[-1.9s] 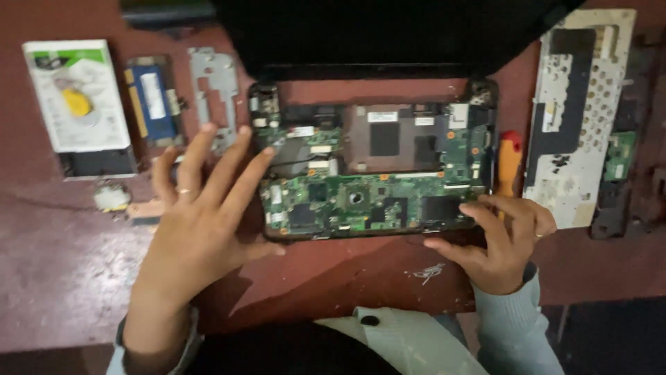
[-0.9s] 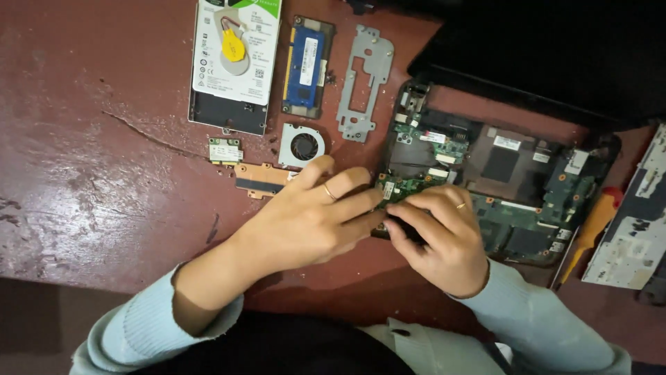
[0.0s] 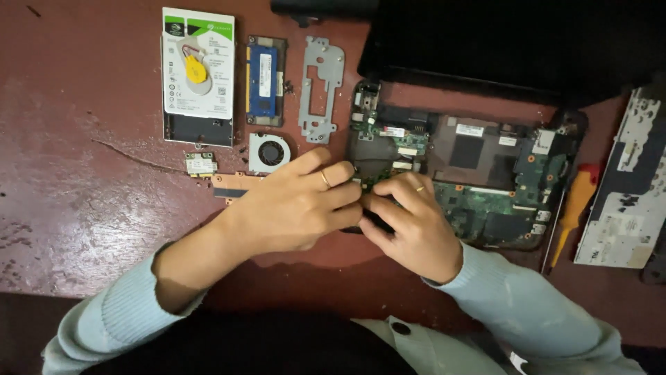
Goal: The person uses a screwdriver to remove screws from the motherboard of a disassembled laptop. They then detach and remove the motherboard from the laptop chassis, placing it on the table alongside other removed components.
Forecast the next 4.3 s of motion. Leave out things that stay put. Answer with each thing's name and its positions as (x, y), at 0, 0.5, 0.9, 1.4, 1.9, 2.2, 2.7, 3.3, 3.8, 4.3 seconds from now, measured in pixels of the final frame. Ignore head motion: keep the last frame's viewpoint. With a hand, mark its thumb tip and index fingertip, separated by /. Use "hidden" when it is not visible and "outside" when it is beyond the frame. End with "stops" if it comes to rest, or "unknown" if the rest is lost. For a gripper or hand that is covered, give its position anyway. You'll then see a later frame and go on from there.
left hand: (344, 197)/(346, 207) (354, 204)/(348, 210) (346, 209)/(349, 214) (353, 205)/(353, 213) (352, 203)/(351, 213) (354, 202)/(351, 211) (357, 200)/(354, 211) (328, 224)/(329, 183) (325, 217)/(326, 186) (335, 189)/(337, 199)
right hand: (359, 211)/(365, 206) (360, 212)/(370, 199) (362, 213)/(371, 199) (362, 213)/(370, 200) (362, 212)/(369, 200) (361, 212)/(368, 199) (362, 212)/(368, 201) (347, 211)/(354, 198) (346, 209)/(351, 205) (383, 237)/(385, 225)

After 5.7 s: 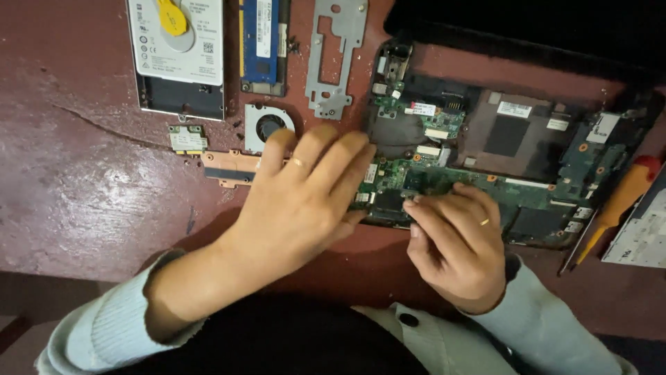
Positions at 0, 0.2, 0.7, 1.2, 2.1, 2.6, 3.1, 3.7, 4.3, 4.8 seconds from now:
small green circuit board with white label: (368, 181) (377, 183) (368, 184) (253, 200) (325, 152) stops
left hand: (358, 215)/(366, 146) (354, 167)/(367, 154) (365, 205)/(376, 156) (265, 220)/(238, 167) (321, 180)/(322, 114) (363, 231)/(348, 160) (377, 229)/(343, 200) (381, 231)/(349, 199) (362, 208)/(355, 192) (367, 201)/(360, 200)
right hand: (414, 226)/(406, 206) (420, 226)/(410, 213) (420, 225)/(408, 212) (437, 230)/(428, 209) (437, 216)/(427, 206) (611, 199)/(607, 175) (522, 268)/(566, 236) (534, 258)/(542, 239) (538, 252)/(550, 231) (540, 257)/(551, 234)

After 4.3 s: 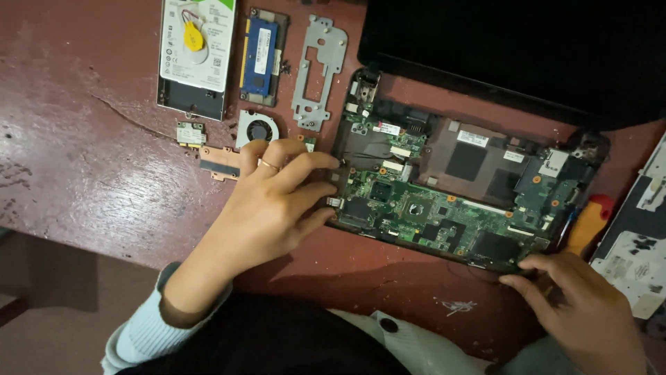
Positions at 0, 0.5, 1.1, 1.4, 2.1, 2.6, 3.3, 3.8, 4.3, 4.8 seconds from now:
orange screwdriver with red cap: (585, 231) (585, 231) (585, 231) (585, 231) (585, 231) (585, 231) (624, 263) (500, 179) (459, 163) (431, 140)
left hand: (333, 208)/(326, 192) (334, 200)/(329, 198) (334, 192)/(330, 197) (339, 200)/(325, 208) (329, 199)/(325, 197) (338, 195)/(340, 198) (364, 176)/(370, 143) (384, 227)/(390, 170) (380, 221)/(388, 168) (377, 207)/(377, 156)
right hand: (511, 283)/(524, 265) (512, 288)/(526, 267) (365, 247)/(355, 225) (357, 228)/(344, 212) (337, 213)/(339, 206) (610, 245)/(628, 226) (624, 260)/(655, 238) (495, 210)/(535, 171) (449, 200)/(488, 171) (414, 174)/(438, 147)

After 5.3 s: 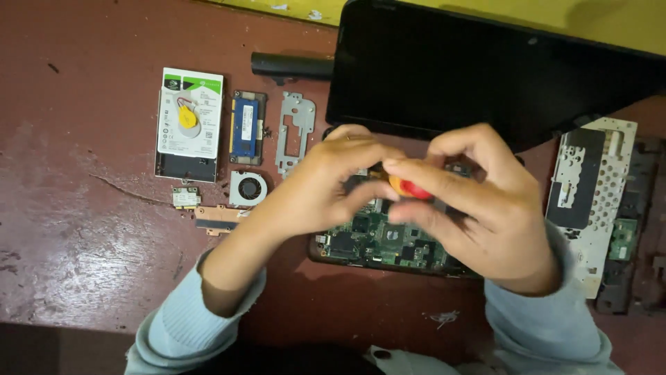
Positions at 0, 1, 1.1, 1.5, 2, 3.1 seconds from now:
orange screwdriver with red cap: (404, 185) (402, 172) (405, 175) (408, 177) (407, 179) (414, 167)
left hand: (396, 193)/(405, 173) (402, 200)/(415, 159) (400, 196)/(407, 170) (404, 195)/(403, 167) (403, 195)/(410, 160) (370, 192)/(381, 160)
right hand: (396, 215)/(396, 158) (411, 186)/(409, 145) (398, 200)/(406, 149) (394, 209)/(416, 144) (409, 189)/(412, 148) (404, 175)/(410, 144)

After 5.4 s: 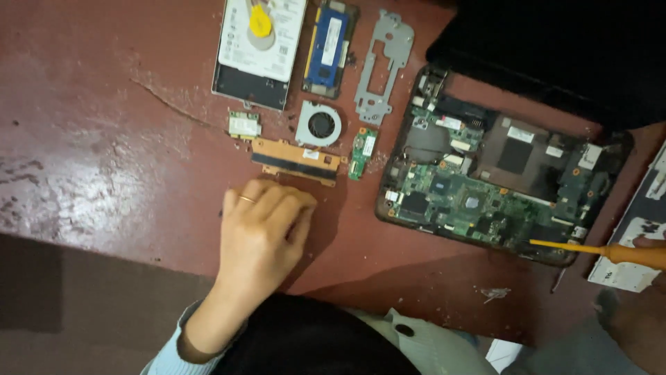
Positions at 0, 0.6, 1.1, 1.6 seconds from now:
orange screwdriver with red cap: (624, 254) (627, 259) (630, 263) outside
left hand: (304, 202)/(308, 207) (288, 207)/(295, 206) (381, 236)/(383, 225) (394, 220)/(388, 220)

